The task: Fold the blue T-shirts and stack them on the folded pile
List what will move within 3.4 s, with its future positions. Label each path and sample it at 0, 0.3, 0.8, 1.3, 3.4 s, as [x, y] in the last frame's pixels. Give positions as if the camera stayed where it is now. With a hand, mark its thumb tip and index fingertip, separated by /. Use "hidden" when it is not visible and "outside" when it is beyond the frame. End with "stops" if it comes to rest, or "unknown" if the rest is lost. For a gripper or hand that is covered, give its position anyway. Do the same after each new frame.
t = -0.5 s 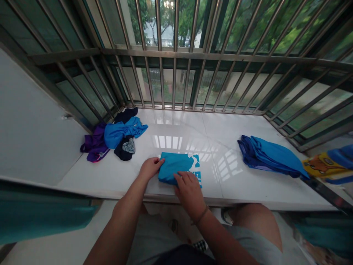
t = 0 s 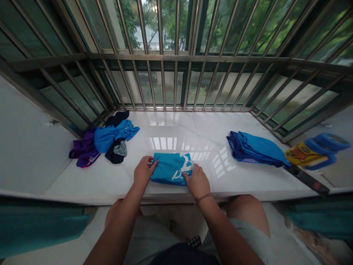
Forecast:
turquoise T-shirt with white print: [172, 168] [173, 167] [224, 138] [262, 145] [262, 145]
left hand: [156, 161]/[153, 160] [154, 159]/[152, 162] [153, 160]/[152, 163] [152, 163]/[153, 163] [164, 166]/[166, 170]
right hand: [185, 172]/[192, 167] [185, 165]/[184, 166] [231, 133]/[231, 130] [286, 128]/[292, 134] [211, 176]/[210, 170]

